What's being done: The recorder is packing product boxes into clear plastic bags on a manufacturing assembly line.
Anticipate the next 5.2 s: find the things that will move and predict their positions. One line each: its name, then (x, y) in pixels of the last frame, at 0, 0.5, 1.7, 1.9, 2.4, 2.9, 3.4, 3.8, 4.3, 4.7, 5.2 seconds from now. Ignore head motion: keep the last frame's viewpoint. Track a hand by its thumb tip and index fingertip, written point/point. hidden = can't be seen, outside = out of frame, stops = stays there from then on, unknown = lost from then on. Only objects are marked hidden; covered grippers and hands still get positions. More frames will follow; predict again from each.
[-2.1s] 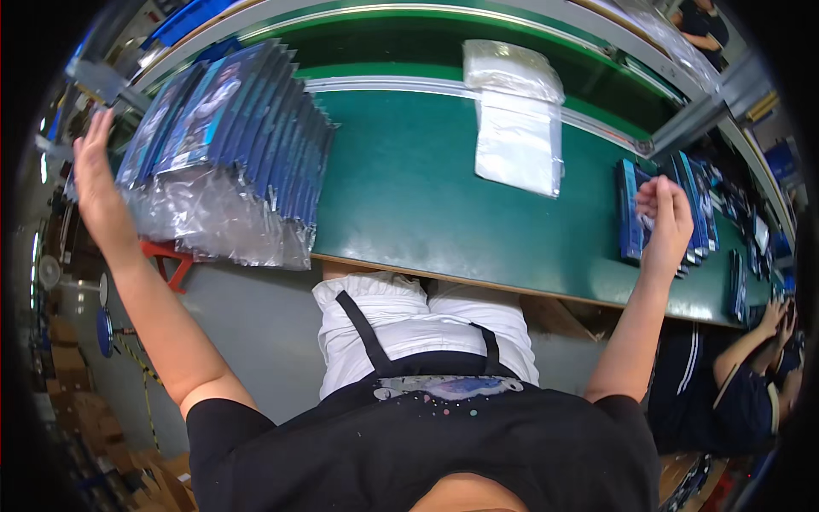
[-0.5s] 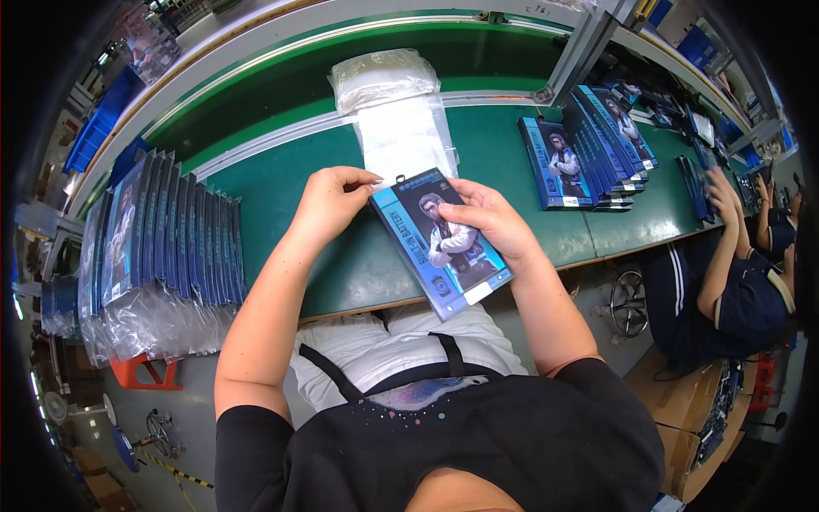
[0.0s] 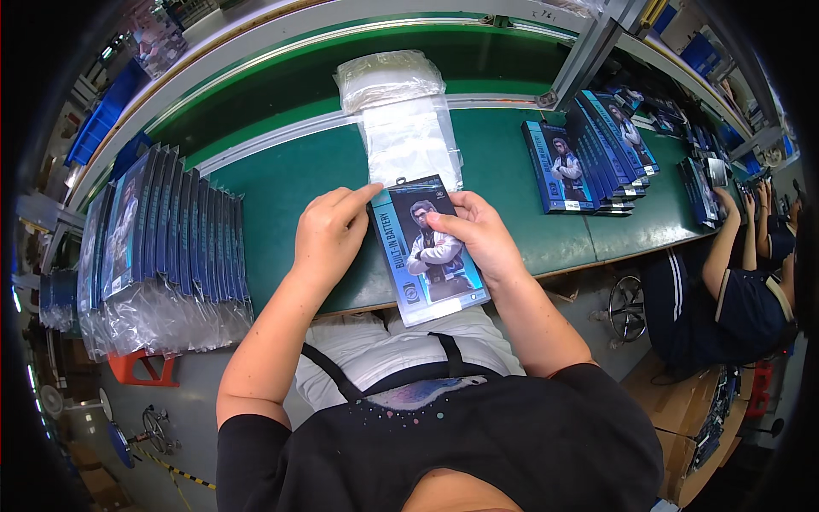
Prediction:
blue product box: (429, 250) (428, 257) (469, 256) (438, 220) (398, 264) (75, 252) (122, 212) (110, 225) stops
blue product box: (561, 165) (561, 165) (561, 165) (561, 165) (561, 165) (561, 165) (555, 156) (524, 185) (517, 225) (426, 243) (437, 239)
clear plastic bag: (411, 147) (409, 151) (473, 253) (436, 226) (386, 275) (86, 260) (121, 233) (110, 243) stops
left hand: (362, 207)/(377, 188) (367, 212)/(386, 190) (401, 237)/(442, 248) (402, 242)/(429, 233) (343, 316)/(366, 267) (99, 302)/(59, 251) (125, 230)/(108, 219) (328, 229)/(330, 214) (383, 190)/(392, 176) (383, 189)/(389, 178) (370, 195)/(381, 179)
right hand: (431, 216)/(432, 199) (430, 224)/(439, 209) (512, 237)/(502, 230) (391, 333)/(359, 319) (469, 201)/(468, 211) (513, 173)/(500, 175) (540, 145)/(563, 133) (497, 198)/(533, 162) (528, 181)/(478, 184) (436, 213)/(411, 187) (448, 209)/(444, 177)

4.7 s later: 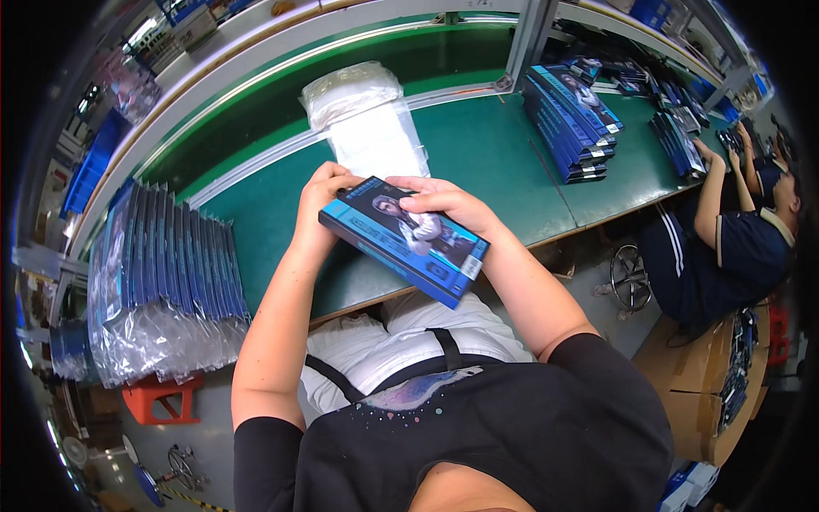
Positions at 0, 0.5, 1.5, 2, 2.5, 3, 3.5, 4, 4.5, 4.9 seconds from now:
blue product box: (407, 238) (419, 234) (357, 199) (443, 247) (375, 245) (59, 304) (95, 263) (91, 280) stops
blue product box: (580, 99) (580, 99) (580, 99) (580, 99) (580, 99) (580, 99) (580, 99) (580, 99) (540, 101) (523, 98)
stack of blue product boxes: (567, 128) (567, 128) (567, 128) (567, 128) (567, 128) (567, 128) (567, 128) (567, 128) (529, 135) (518, 147)
clear plastic bag: (380, 147) (381, 144) (350, 194) (441, 241) (364, 261) (69, 320) (97, 276) (92, 294) stops
left hand: (360, 195)/(364, 183) (349, 202)/(357, 186) (359, 207)/(376, 194) (354, 226)/(399, 230) (328, 286)/(341, 229) (73, 357)/(36, 324) (80, 285)/(88, 275) (76, 388)/(70, 335) (356, 217)/(359, 205) (360, 196)/(369, 184)
right hand: (409, 206)/(385, 188) (421, 202)/(415, 174) (395, 271)/(389, 162) (477, 199)/(456, 198) (438, 178)/(432, 160) (450, 175)/(445, 172) (486, 172)/(474, 176) (652, 122)/(645, 129) (575, 117)/(564, 117) (517, 107)/(552, 71)

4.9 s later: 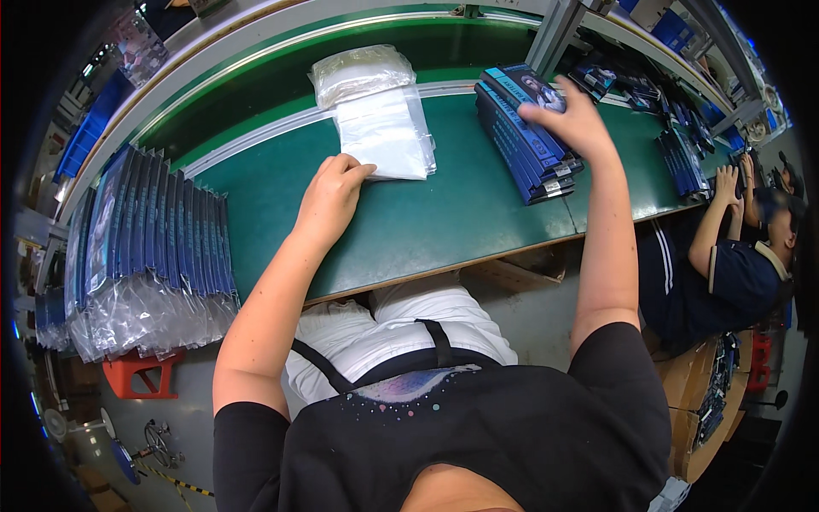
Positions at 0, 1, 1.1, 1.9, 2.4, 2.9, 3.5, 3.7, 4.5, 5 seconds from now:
blue product box: (535, 100) (416, 222) (423, 232) (399, 217) (403, 224) (357, 209) (436, 206) (360, 183) (305, 151) (305, 165)
clear plastic bag: (385, 136) (384, 128) (386, 136) (381, 135) (385, 146) (371, 190) (490, 182) (434, 185) (367, 156) (360, 168)
left hand: (360, 180)/(371, 168) (351, 171)/(350, 167) (351, 172)/(352, 170) (347, 155)/(347, 170) (385, 176)/(393, 175) (356, 174)/(363, 166) (388, 224)/(460, 261) (364, 166)/(412, 160) (313, 147)/(326, 129) (326, 155)/(329, 148)
right hand: (528, 107)/(567, 77) (415, 185)/(390, 170) (424, 193)/(402, 180) (425, 186)/(426, 188) (438, 190)/(433, 186) (416, 257)/(426, 180) (534, 168)/(530, 168) (497, 192)/(498, 173) (429, 208)/(414, 215) (410, 234)/(409, 227)

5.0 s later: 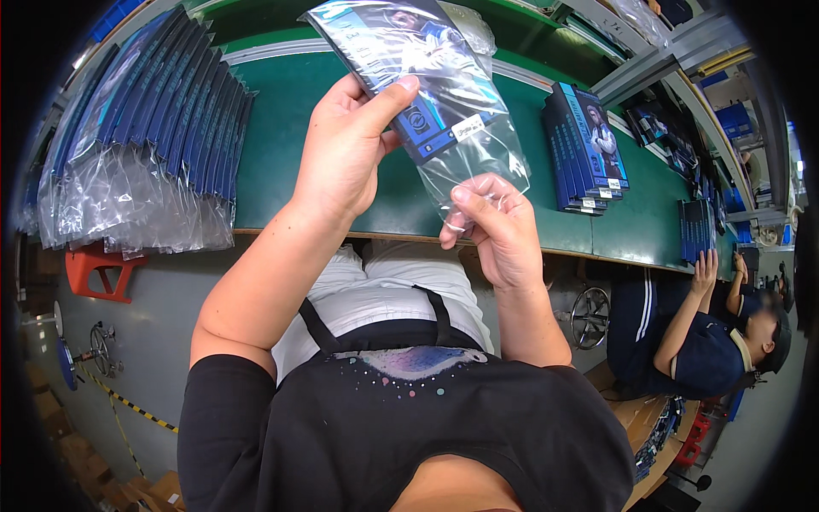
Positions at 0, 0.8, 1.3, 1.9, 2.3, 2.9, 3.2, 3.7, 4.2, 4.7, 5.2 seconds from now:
blue product box: (412, 74) (419, 88) (416, 89) (412, 94) (442, 105) (384, 239) (372, 242) (353, 200) (351, 194) (399, 179) (518, 218)
clear plastic bag: (433, 109) (424, 116) (422, 117) (418, 119) (447, 124) (485, 253) (534, 294) hidden hidden hidden hidden
left hand: (411, 80)/(411, 76) (426, 96)/(413, 87) (418, 91)/(411, 88) (419, 91)/(411, 89) (437, 123)/(428, 110) (359, 243)/(369, 216) (339, 231)/(357, 207) (334, 187)/(348, 170) (333, 179)/(346, 163) (380, 172)/(390, 152) (436, 155)/(449, 140)
right hand: (461, 194)/(457, 187) (466, 183)/(474, 147) (457, 189)/(464, 147) (452, 202)/(446, 170) (513, 167)/(494, 166) (521, 288)/(521, 284) (534, 286)/(535, 285) (562, 255)/(559, 250) (544, 245)/(540, 232) (480, 278)/(472, 283) (544, 218)/(525, 197)

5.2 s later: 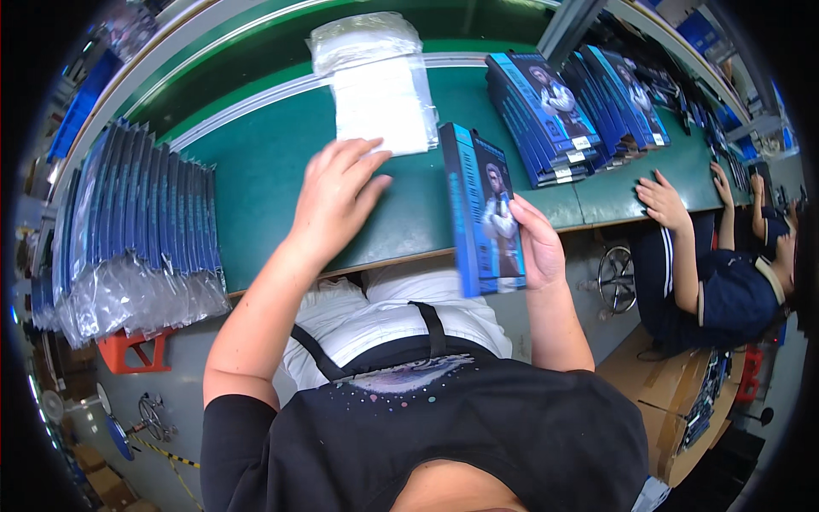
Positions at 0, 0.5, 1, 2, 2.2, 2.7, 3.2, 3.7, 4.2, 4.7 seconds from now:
blue product box: (486, 211) (412, 226) (418, 205) (407, 202) (375, 210) (476, 161) (363, 200) (50, 223) (83, 206) (92, 194)
clear plastic bag: (384, 106) (381, 107) (381, 102) (381, 130) (323, 100) (478, 161) (347, 210) (52, 244) (78, 230) (88, 217)
left hand: (380, 176)/(389, 157) (354, 151)/(360, 142) (341, 145)/(348, 139) (344, 169)/(346, 155) (332, 160)/(350, 154) (371, 198)/(412, 196) (297, 230)/(309, 217) (58, 297)/(43, 264) (77, 241)/(58, 221) (67, 218)/(64, 230)
right hand: (512, 203)/(488, 186) (425, 195)/(386, 171) (419, 177)/(397, 149) (417, 183)/(430, 185) (384, 223)/(388, 194) (488, 165)/(469, 150) (427, 162)/(424, 137) (458, 146)/(448, 155) (500, 123)/(488, 129) (571, 100)/(558, 100)

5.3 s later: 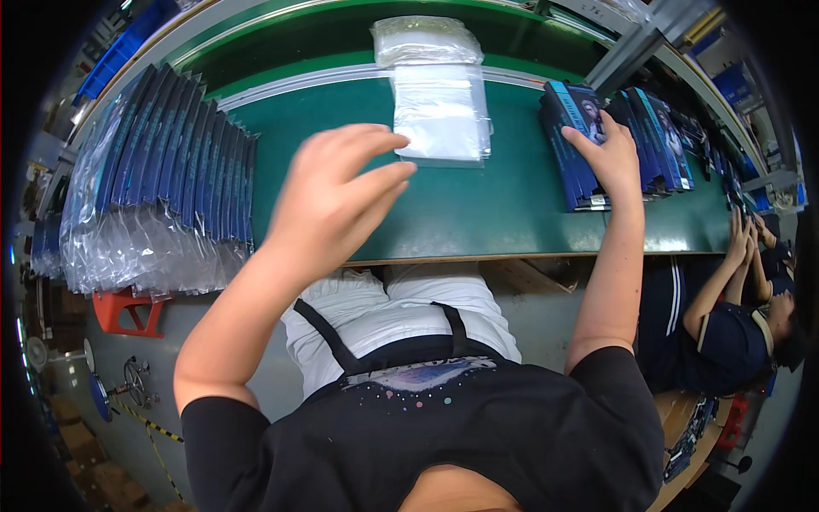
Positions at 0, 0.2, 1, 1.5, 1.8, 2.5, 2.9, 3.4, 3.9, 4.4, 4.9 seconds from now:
blue product box: (582, 125) (592, 110) (459, 213) (457, 216) (453, 209) (439, 131) (492, 225) (290, 166) (282, 174) stops
blue product box: hidden (596, 144) (596, 144) (596, 144) (596, 144) (596, 144) (596, 144) (586, 143) (546, 189) (457, 205) (449, 210)
clear plastic bag: (440, 115) (442, 113) (445, 106) (449, 108) (449, 115) (434, 135) (492, 224) (289, 177) (280, 187) stops
left hand: (380, 181)/(400, 159) (408, 161)/(421, 151) (394, 155)/(400, 147) (396, 158)/(407, 147) (395, 175)/(413, 152) (423, 169)/(454, 174) (408, 184)/(450, 199) (330, 205)/(317, 167) (403, 154)/(422, 141) (399, 147)/(406, 137) (394, 156)/(411, 138)
right hand: (567, 133)/(606, 114) (584, 134)/(609, 109) (469, 183)/(446, 161) (467, 186)/(471, 166) (465, 179)/(472, 173) (455, 225)/(487, 130) (409, 259)/(402, 215) (563, 134)/(609, 119) (558, 152)/(519, 151) (466, 169)/(442, 151) (463, 172)/(466, 156)

